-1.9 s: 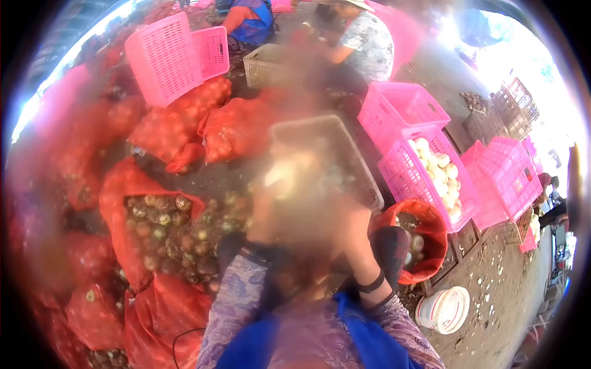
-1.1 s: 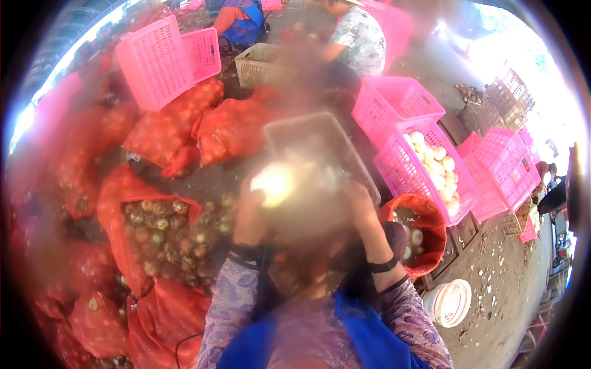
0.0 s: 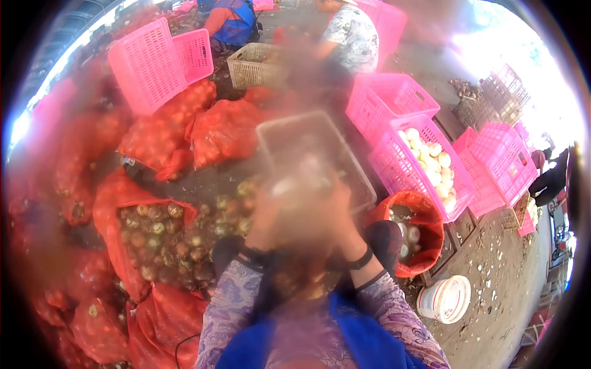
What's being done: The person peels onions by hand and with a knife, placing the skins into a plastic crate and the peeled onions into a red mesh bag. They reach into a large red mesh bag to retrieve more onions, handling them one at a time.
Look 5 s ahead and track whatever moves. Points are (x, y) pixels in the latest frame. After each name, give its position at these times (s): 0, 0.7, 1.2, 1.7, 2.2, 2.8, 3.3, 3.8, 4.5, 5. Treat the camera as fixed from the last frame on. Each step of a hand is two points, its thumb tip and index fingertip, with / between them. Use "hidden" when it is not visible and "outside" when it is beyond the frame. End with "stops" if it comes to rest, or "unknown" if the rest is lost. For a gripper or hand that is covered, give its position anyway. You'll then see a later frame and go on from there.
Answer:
peeled white onion: (287, 188) (289, 192) (285, 181) (288, 182) (281, 185) (291, 189) (311, 185) (432, 220) hidden hidden
curved peeling knife: (332, 170) (362, 154) (354, 161) (348, 166) (344, 170) hidden hidden hidden (355, 152) (341, 157)
left hand: (293, 192)/(290, 170) (287, 194)/(292, 170) (281, 192)/(277, 175) (294, 183)/(293, 169) (284, 186)/(273, 165) (276, 181)/(292, 164) (315, 193)/(299, 154) (432, 210)/(430, 199) (195, 250)/(192, 247) (236, 219)/(232, 215)
right hand: (307, 184)/(313, 164) (325, 170)/(324, 165) (334, 154)/(340, 148) (311, 181)/(321, 164) (327, 182)/(332, 176) (344, 169)/(339, 159) (346, 177)/(344, 169) (323, 180)/(328, 166) (334, 171)/(331, 178) (319, 180)/(325, 168)

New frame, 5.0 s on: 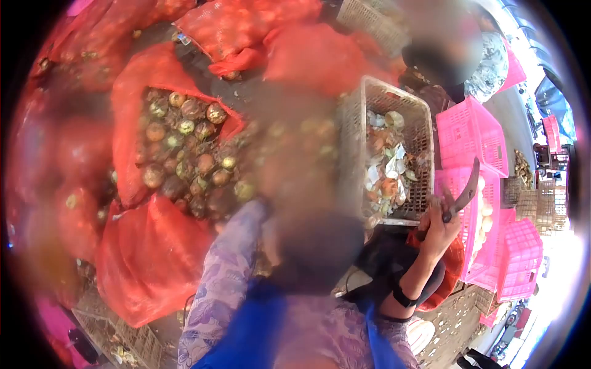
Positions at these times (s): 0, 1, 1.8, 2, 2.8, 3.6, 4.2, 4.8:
curved peeling knife: (464, 193) (445, 180) hidden hidden hidden hidden hidden hidden
yellow-brown onion: hidden hidden (429, 181) (450, 204) (398, 168) (386, 165) (388, 166) (383, 162)
left hand: (289, 160)/(287, 154) (310, 123)/(305, 113) (445, 190)/(439, 146) (457, 235)/(463, 193) (388, 128)/(408, 141) (362, 123)/(380, 132) (370, 130)/(387, 138) (376, 141)/(377, 138)
right hand: (433, 197)/(440, 186) (419, 189)/(418, 181) (427, 201)/(426, 187) (443, 215)/(462, 195) (414, 239)/(420, 212) (358, 221)/(360, 205) (374, 231)/(379, 215) (373, 196)/(398, 175)

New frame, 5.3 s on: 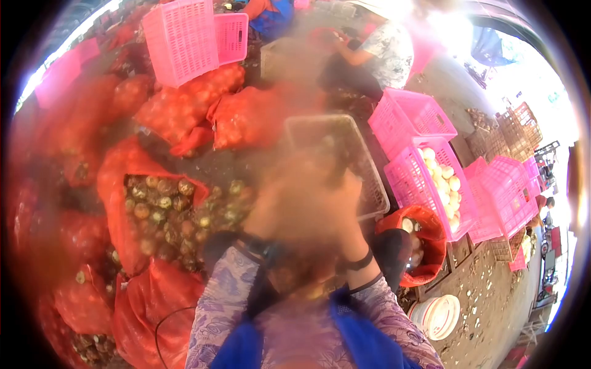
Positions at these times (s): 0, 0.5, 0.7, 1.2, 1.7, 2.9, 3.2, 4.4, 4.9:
curved peeling knife: (340, 166) (345, 176) (358, 165) hidden hidden hidden (349, 169) hidden hidden
yellow-brown onion: (294, 172) (279, 161) (274, 155) (288, 156) (286, 162) (291, 162) (291, 163) (294, 168) (275, 161)
left hand: (294, 171)/(300, 158) (279, 164)/(277, 156) (261, 153)/(267, 151) (287, 164)/(294, 152) (288, 163)/(284, 154) (285, 168)/(288, 160) (281, 161)/(291, 156) (290, 169)/(296, 165) (261, 160)/(274, 153)
right hand: (315, 172)/(324, 156) (320, 189)/(325, 178) (342, 171)/(347, 163) (295, 197)/(304, 182) (298, 201)/(306, 182) (335, 192)/(337, 183) (341, 192)/(345, 166) (303, 198)/(311, 186) (337, 188)/(344, 181)

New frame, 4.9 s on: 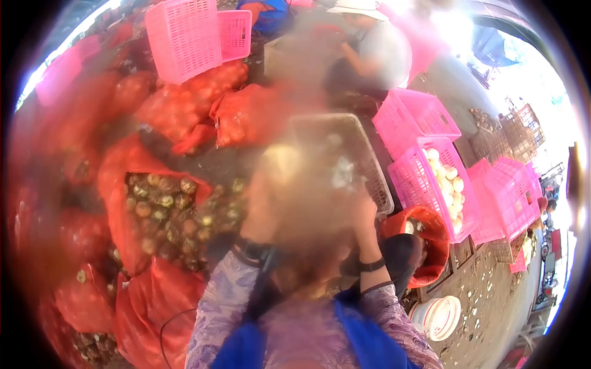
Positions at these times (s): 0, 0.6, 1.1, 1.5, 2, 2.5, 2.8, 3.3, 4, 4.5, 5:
yellow-brown onion: (282, 161) (288, 168) (296, 169) (299, 168) (300, 170) (301, 170) (304, 177) (306, 184) (303, 173) (305, 171) (290, 171)
left hand: (267, 160)/(280, 153) (257, 161)/(283, 152) (276, 163)/(291, 159) (277, 160)/(297, 157) (284, 170)/(298, 161) (280, 166)/(297, 161) (286, 167)/(301, 166) (293, 171)/(304, 174) (287, 169)/(303, 163) (281, 166)/(298, 160) (262, 164)/(287, 155)
right hand: (343, 189)/(350, 182) (333, 215)/(329, 188) (333, 223)/(327, 201) (314, 230)/(307, 209) (323, 232)/(317, 228) (334, 222)/(333, 191) (334, 225)/(326, 203) (323, 233)/(320, 220) (303, 252)/(303, 246) (300, 262)/(300, 258) (351, 200)/(349, 192)

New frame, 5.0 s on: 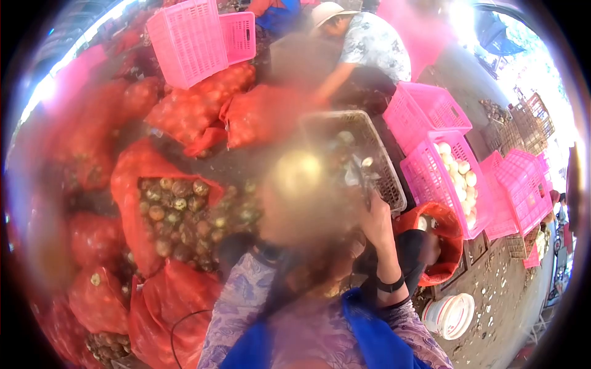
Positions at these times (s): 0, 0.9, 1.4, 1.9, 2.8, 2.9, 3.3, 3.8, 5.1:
curved peeling knife: (363, 181) hidden hidden hidden hidden hidden (362, 171) (391, 166) hidden
yellow-brown onion: (298, 172) (291, 165) (308, 182) (312, 183) (315, 186) (315, 186) (319, 193) (327, 191) (317, 184)
left hand: (269, 165)/(295, 155) (303, 176)/(287, 145) (315, 188)/(319, 167) (324, 190)/(326, 172) (324, 192)/(327, 169) (321, 193)/(326, 169) (325, 205)/(329, 174) (324, 196)/(319, 168) (315, 185)/(322, 167)
right hand: (361, 199)/(359, 191) (360, 222)/(351, 200) (328, 206)/(333, 192) (327, 203)/(331, 181) (328, 204)/(330, 184) (328, 205)/(333, 188) (346, 188)/(348, 168) (356, 178)/(349, 173) (334, 207)/(339, 180)

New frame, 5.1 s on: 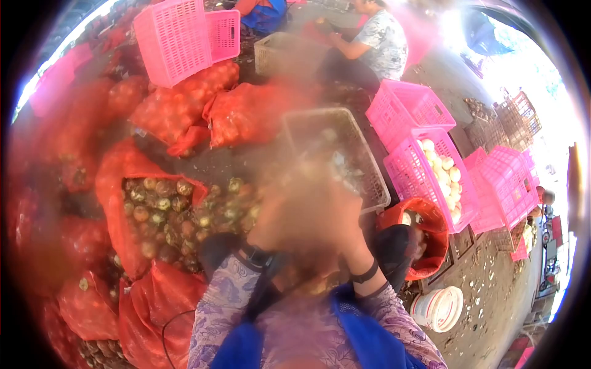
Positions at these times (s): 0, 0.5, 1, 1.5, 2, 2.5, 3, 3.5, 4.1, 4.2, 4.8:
yellow-brown onion: (300, 180) (301, 178) (308, 194) (297, 184) (299, 185) (292, 185) (292, 184) (293, 185) (303, 190) (297, 185) (291, 181)
left hand: (298, 181)/(305, 164) (306, 184)/(308, 159) (308, 200)/(305, 167) (311, 195)/(297, 166) (309, 197)/(303, 163) (299, 190)/(297, 163) (300, 192)/(295, 165) (306, 194)/(298, 164) (301, 197)/(302, 166) (295, 189)/(300, 165) (283, 176)/(297, 167)
right hand: (318, 203)/(322, 176) (311, 202)/(318, 180) (323, 190)/(326, 168) (319, 203)/(322, 186) (334, 187)/(337, 180) (312, 206)/(313, 195) (307, 204)/(311, 190) (316, 205)/(320, 193) (319, 193)/(324, 179) (321, 194)/(325, 178) (308, 191)/(316, 182)

